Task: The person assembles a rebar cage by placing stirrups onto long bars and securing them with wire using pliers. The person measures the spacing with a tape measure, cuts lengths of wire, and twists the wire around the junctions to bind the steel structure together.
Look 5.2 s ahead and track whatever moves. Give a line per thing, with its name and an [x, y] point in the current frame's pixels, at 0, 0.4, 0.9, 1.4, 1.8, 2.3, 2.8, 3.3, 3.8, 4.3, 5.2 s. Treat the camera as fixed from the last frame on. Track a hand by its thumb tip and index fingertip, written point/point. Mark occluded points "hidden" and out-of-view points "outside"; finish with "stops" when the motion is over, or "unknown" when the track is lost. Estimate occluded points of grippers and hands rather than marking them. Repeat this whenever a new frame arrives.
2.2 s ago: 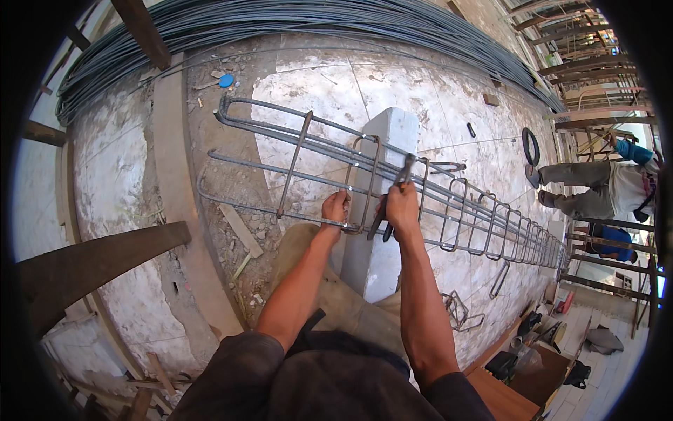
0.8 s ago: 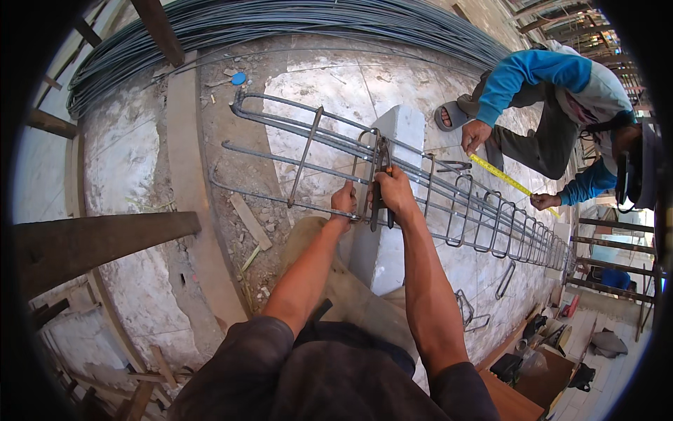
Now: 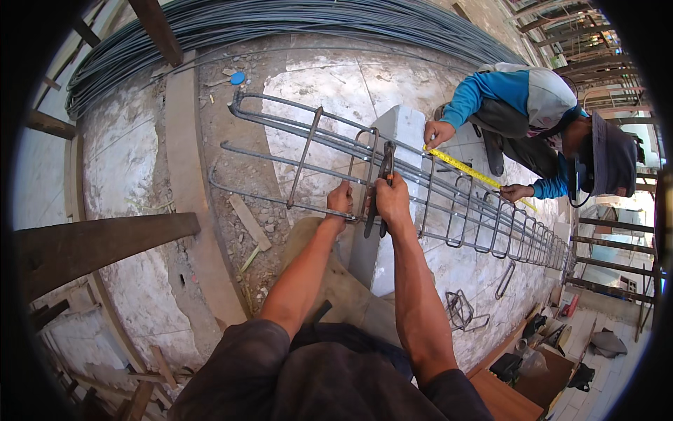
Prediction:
dark metal pliers: [381, 189] [370, 197] [378, 196] [379, 208] [374, 242] [366, 218] [381, 238] [380, 242] [379, 242] [378, 243] [417, 309]
left hand: [346, 178]/[350, 193] [344, 177]/[347, 193] [343, 177]/[346, 193] [341, 176]/[343, 192] [341, 175]/[344, 191] [347, 176]/[350, 194] [352, 178]/[355, 195] [330, 208]/[327, 204] [355, 212]/[346, 205] [356, 215]/[345, 211] [352, 212]/[341, 202]
right hand: [376, 180]/[376, 180] [371, 190]/[372, 190] [374, 190]/[374, 190] [373, 200]/[373, 201] [367, 235]/[368, 235] [357, 228]/[370, 215] [364, 236]/[374, 230] [359, 232]/[370, 230] [359, 230]/[370, 227] [357, 228]/[366, 228] [391, 293]/[397, 289]

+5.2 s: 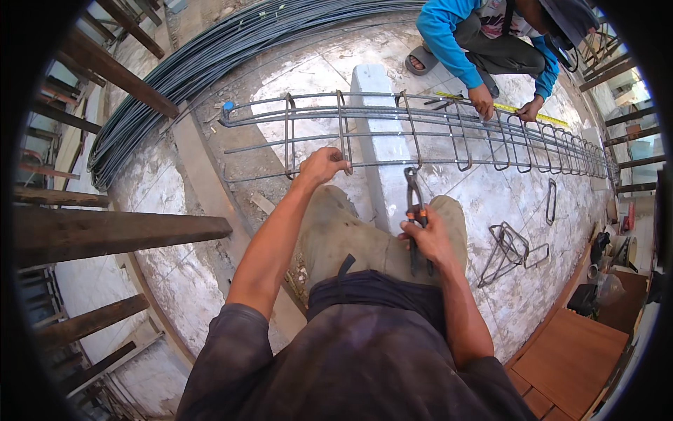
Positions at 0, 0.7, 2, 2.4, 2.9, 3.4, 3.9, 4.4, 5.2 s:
dark metal pliers: [417, 218] [355, 88] [467, 323] [470, 319] [477, 313] stops
rectangular steel stirrup: [344, 133] [345, 135] [316, 119] [337, 133] [340, 127] stops
thin tie wire: hidden hidden hidden hidden hidden [574, 232] [572, 219] [570, 218] [569, 267]
left hand: [347, 165]/[337, 162] [349, 166]/[339, 165] [332, 152]/[321, 148] [372, 136]/[357, 114] [480, 220]/[481, 214] [425, 217]/[419, 215] [429, 216]/[419, 215] [440, 208]/[434, 206] [544, 254]/[538, 249]
right hand: [403, 223]/[409, 218] [345, 95]/[351, 87] [456, 314]/[458, 316] [453, 314]/[460, 318] [515, 271]/[518, 275] [555, 219]/[555, 232] [554, 211]/[555, 216] [563, 221]/[565, 225] [566, 278]/[570, 264]

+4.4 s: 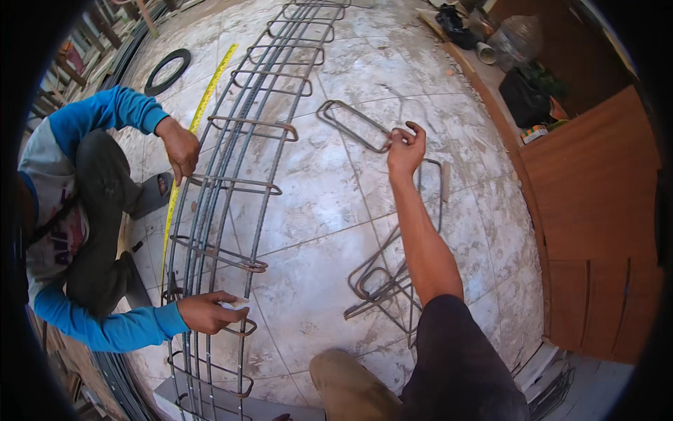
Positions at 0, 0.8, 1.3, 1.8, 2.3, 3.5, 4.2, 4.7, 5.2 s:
thin tie wire: [401, 109] outside hidden hidden hidden outside hidden hidden hidden
left hand: [290, 420]/[288, 414] outside outside outside outside outside outside outside outside
right hand: [399, 133]/[408, 124] outside outside outside outside outside unknown

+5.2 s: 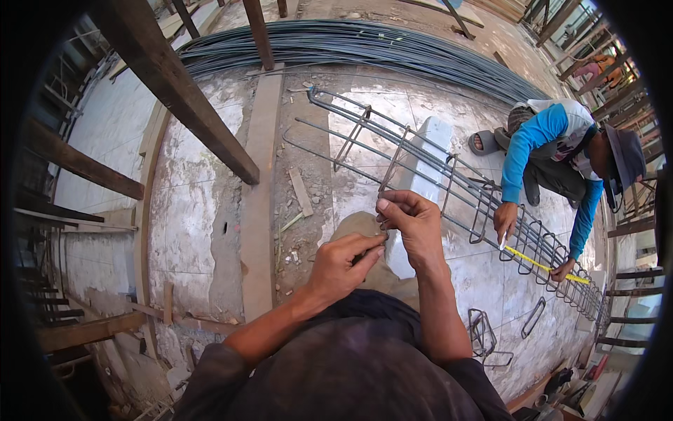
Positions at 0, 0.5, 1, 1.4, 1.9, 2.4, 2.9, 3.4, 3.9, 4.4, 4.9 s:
thin tie wire: [383, 227] [339, 227] [429, 303] [440, 312] [434, 311] [439, 305] [439, 304] [464, 308] [457, 309] [448, 309] [439, 297]
left hand: [378, 251]/[379, 235] [334, 209]/[338, 200] [351, 185]/[341, 174] [332, 164]/[325, 154] [386, 169]/[378, 161] [377, 165]/[374, 160] [380, 167]/[377, 162] [381, 169]/[379, 165] [381, 169]/[380, 166] [384, 180]/[381, 177] [373, 187]/[369, 186]
right hand: [382, 201]/[381, 197] [341, 236]/[340, 233] [447, 260]/[444, 262] [459, 273]/[455, 277] [445, 272]/[442, 273] [451, 267]/[447, 269] [449, 264]/[445, 266] [475, 279]/[471, 281] [467, 282]/[463, 282] [460, 279]/[456, 280] [453, 261]/[446, 262]

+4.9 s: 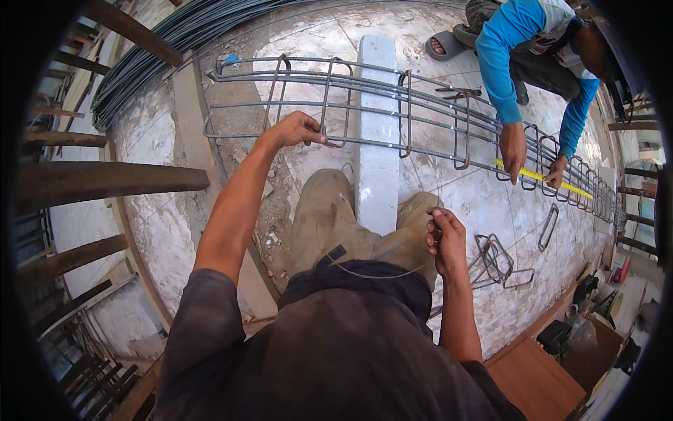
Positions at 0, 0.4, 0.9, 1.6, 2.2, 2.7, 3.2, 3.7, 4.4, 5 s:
thin tie wire: [429, 258] [402, 245] [396, 204] [390, 213] [384, 213] [364, 217] [364, 219] [326, 201] [359, 221] [333, 206]
left hand: [325, 143]/[322, 141] [379, 163]/[378, 146] [376, 151]/[374, 143] [394, 208]/[397, 194] [371, 219]/[380, 215] [366, 237]/[373, 233] [362, 227]/[367, 221] [317, 199]/[323, 195] [353, 241]/[352, 223] [309, 211]/[329, 209]
right hand: [438, 212]/[431, 213] [397, 202]/[389, 199] [403, 214]/[395, 204] [418, 200]/[431, 177] [416, 200]/[404, 188] [375, 192]/[369, 179] [367, 217]/[366, 213] [369, 219]/[370, 208] [370, 187]/[360, 178] [387, 174]/[376, 171]

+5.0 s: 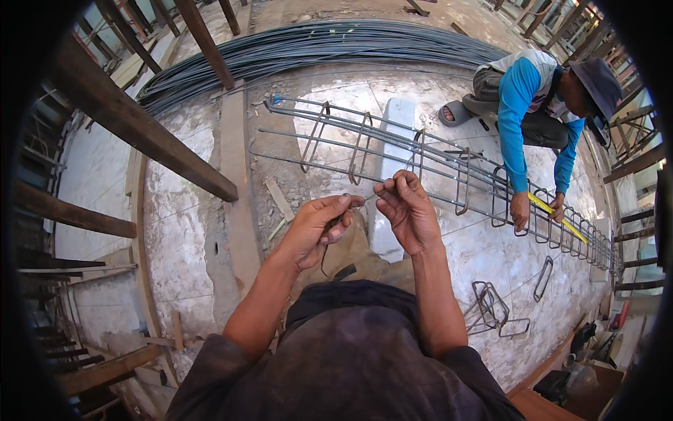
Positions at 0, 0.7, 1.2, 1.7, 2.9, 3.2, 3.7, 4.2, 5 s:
thin tie wire: [363, 201] [383, 235] [372, 215] [363, 189] [356, 169] [341, 209] [345, 186] [356, 187] [384, 182]
left hand: [346, 199]/[360, 204] [375, 246]/[378, 259] [360, 230]/[364, 246] [332, 210]/[333, 207] [343, 204]/[347, 202] [333, 175]/[330, 165] [334, 173]/[335, 164] [345, 184]/[340, 170] [348, 217]/[356, 214]
right hand: [404, 181]/[396, 180] [369, 159]/[373, 185] [353, 153]/[355, 174] [397, 120]/[384, 138] [354, 173]/[349, 172] [341, 185]/[341, 183] [350, 176]/[347, 180] [366, 170]/[363, 172] [351, 183]/[345, 185]

